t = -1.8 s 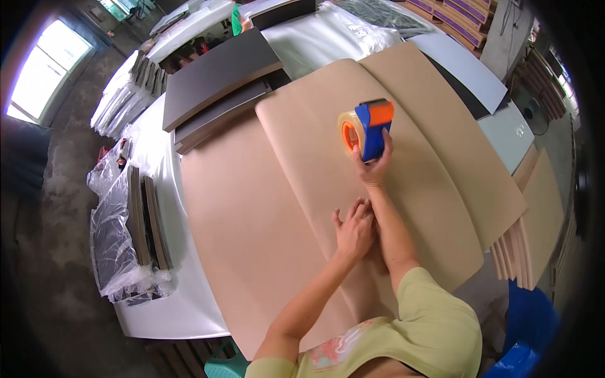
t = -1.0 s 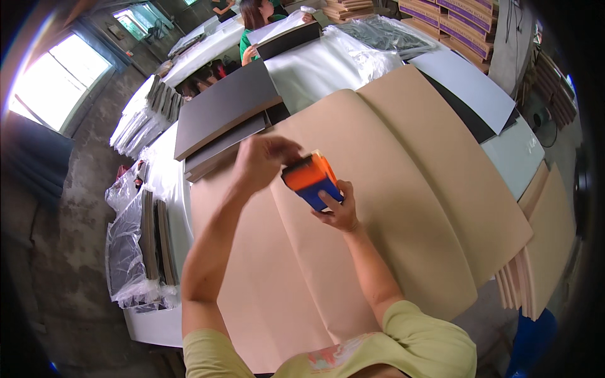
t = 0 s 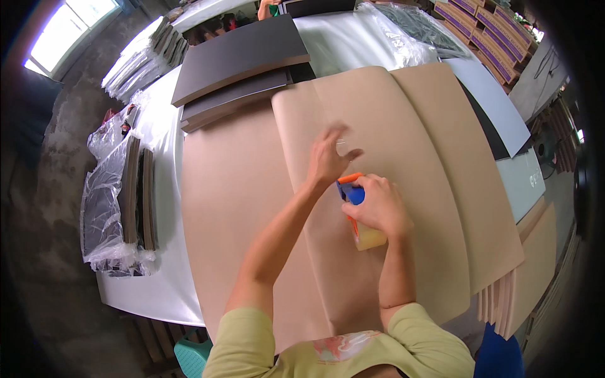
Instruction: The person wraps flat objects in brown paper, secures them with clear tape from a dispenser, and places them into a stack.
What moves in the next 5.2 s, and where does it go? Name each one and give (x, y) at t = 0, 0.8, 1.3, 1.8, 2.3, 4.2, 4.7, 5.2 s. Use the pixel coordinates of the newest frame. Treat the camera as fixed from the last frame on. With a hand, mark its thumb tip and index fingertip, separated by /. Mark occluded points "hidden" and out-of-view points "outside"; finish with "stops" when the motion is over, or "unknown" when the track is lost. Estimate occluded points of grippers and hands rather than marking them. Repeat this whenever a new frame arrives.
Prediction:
blue and orange tape dispenser: (361, 213) (405, 303) (460, 312) (482, 187) (491, 200) stops
brown paper-wrapped package: (371, 184) (371, 184) (371, 184) (371, 184) (371, 184) (380, 216) (386, 223) (385, 230)
left hand: (349, 161)/(350, 125) (366, 189)/(363, 154) (361, 189)/(338, 141) (378, 296)/(385, 273) (332, 333)/(371, 290) (370, 322)/(367, 316) (336, 287)/(301, 285) (372, 338)/(349, 324)
right hand: (349, 206)/(356, 189) (395, 284)/(398, 279) (471, 286)/(456, 282) (496, 186)/(498, 184) (350, 368)/(347, 357) (425, 290)/(449, 260) (454, 247)/(462, 229) (456, 326)/(455, 308)

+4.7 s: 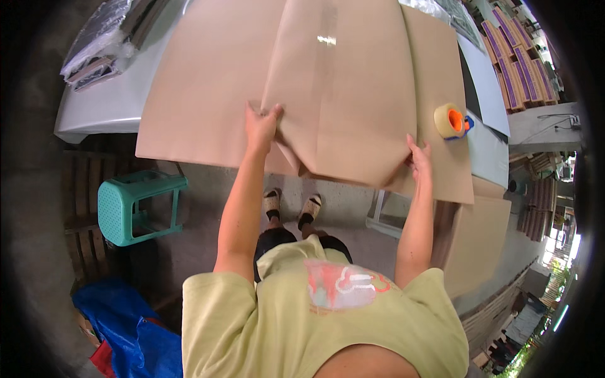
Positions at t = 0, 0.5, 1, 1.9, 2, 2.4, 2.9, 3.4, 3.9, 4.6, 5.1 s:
brown paper-wrapped package: (345, 71) (342, 68) (342, 68) (352, 70) (353, 72) (365, 66) (350, 66) (342, 63) (344, 53) (338, 60) (353, 57)
left hand: (279, 103)/(248, 101) (295, 185)/(277, 161) (316, 134)/(324, 102) (334, 143)/(348, 113) (334, 141)/(348, 112) (333, 138)/(347, 109) (272, 126)/(293, 108) (279, 143)/(299, 119) (257, 73)/(252, 66) (304, 103)/(302, 83) (348, 121)/(328, 97)
right hand: (404, 133)/(415, 134) (391, 210)/(393, 194) (336, 138)/(336, 97) (386, 152)/(385, 124) (386, 152)/(385, 126) (384, 151)/(377, 133) (392, 145)/(382, 135) (390, 143)/(390, 136) (395, 127)/(396, 130) (393, 123)/(394, 131) (375, 127)/(386, 113)

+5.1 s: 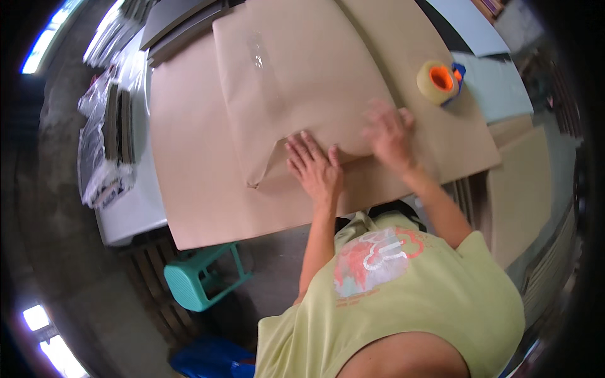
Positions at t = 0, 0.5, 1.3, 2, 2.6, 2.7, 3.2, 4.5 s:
blue and orange tape dispenser: (441, 82) (441, 82) (404, 32) (293, 142) (327, 129) (326, 128) (324, 134) (452, 77)
left hand: (331, 147)/(300, 134) (318, 126)/(275, 143) (287, 137)/(277, 126) (252, 138)/(263, 132) (267, 137)/(226, 155) (251, 145)/(212, 172) (240, 162)/(223, 164) (393, 111)/(361, 94)
right hand: (360, 140)/(364, 119) (384, 134)/(389, 90) (417, 35)/(412, 10) (312, 143)/(279, 139) (333, 126)/(310, 126) (333, 128)/(312, 126) (326, 134)/(307, 132) (453, 58)/(437, 58)

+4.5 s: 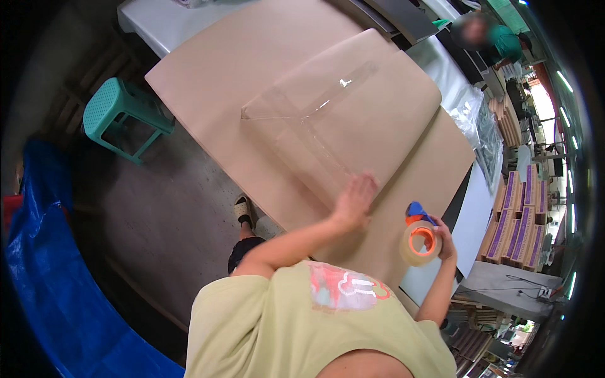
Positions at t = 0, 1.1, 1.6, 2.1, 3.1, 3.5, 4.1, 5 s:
brown paper-wrapped package: (345, 123) (291, 68) (257, 63) (305, 78) (323, 69) (329, 74) (324, 78) (318, 61)
left hand: (365, 203)/(367, 171) (296, 44)/(295, 44) (203, 60)/(190, 60) (279, 27)/(283, 27) (247, 76)/(256, 39) (251, 98)/(250, 71) (266, 59)/(246, 52) (296, 52)/(307, 38)
right hand: (435, 230)/(427, 219) (216, 144)/(222, 140) (330, 81)/(348, 89) (362, 113)/(376, 127) (335, 156)/(366, 141) (299, 157)/(330, 152) (354, 139)/(367, 162) (310, 71)/(330, 60)

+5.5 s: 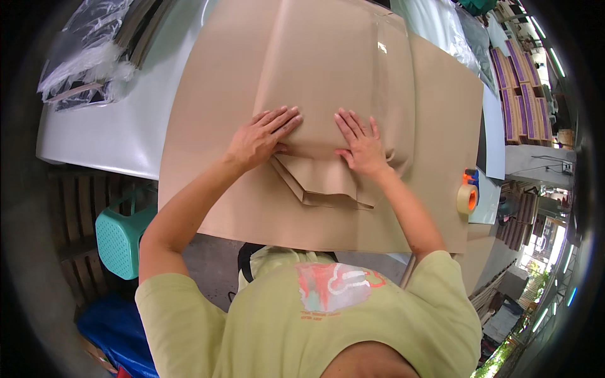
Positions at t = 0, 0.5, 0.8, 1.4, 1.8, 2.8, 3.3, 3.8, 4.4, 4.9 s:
brown paper-wrapped package: (336, 85) (348, 87) (349, 87) (341, 85) (347, 80) (351, 79) (338, 74) (347, 75) (339, 67) (345, 70)
left hand: (289, 150)/(299, 116) (344, 153)/(351, 118) (322, 147)/(348, 121) (271, 133)/(293, 111) (329, 134)/(349, 114) (317, 138)/(344, 116) (257, 132)/(286, 118) (283, 146)/(297, 118) (318, 108)/(302, 108) (338, 133)/(337, 106)
right hand: (337, 153)/(338, 117) (384, 164)/(388, 136) (382, 160)/(385, 138) (346, 149)/(352, 116) (349, 148)/(352, 117) (371, 163)/(366, 146) (386, 157)/(378, 142) (378, 147)/(381, 141) (382, 133)/(391, 126) (337, 162)/(353, 126)

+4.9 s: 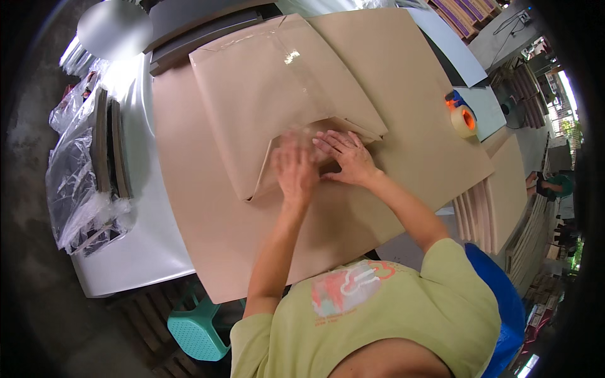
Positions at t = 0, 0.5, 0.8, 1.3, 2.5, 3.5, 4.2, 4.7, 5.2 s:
blue and orange tape dispenser: (460, 116) (460, 116) (460, 116) (460, 116) (317, 118) (311, 129) (310, 129) (312, 125) (397, 79)
left hand: (309, 155)/(292, 135) (318, 162)/(288, 140) (305, 144)/(271, 134) (289, 138)/(257, 148) (252, 145)/(257, 133) (261, 135)/(214, 170) (255, 144)/(225, 148) (261, 148)/(246, 139) (258, 149)/(242, 142)
right hand: (326, 177)/(317, 141) (369, 143)/(361, 130) (374, 143)/(364, 130) (334, 163)/(310, 120) (332, 110)/(300, 102) (324, 125)/(302, 129) (313, 131)/(294, 133) (313, 123)/(291, 130) (395, 86)/(388, 82)

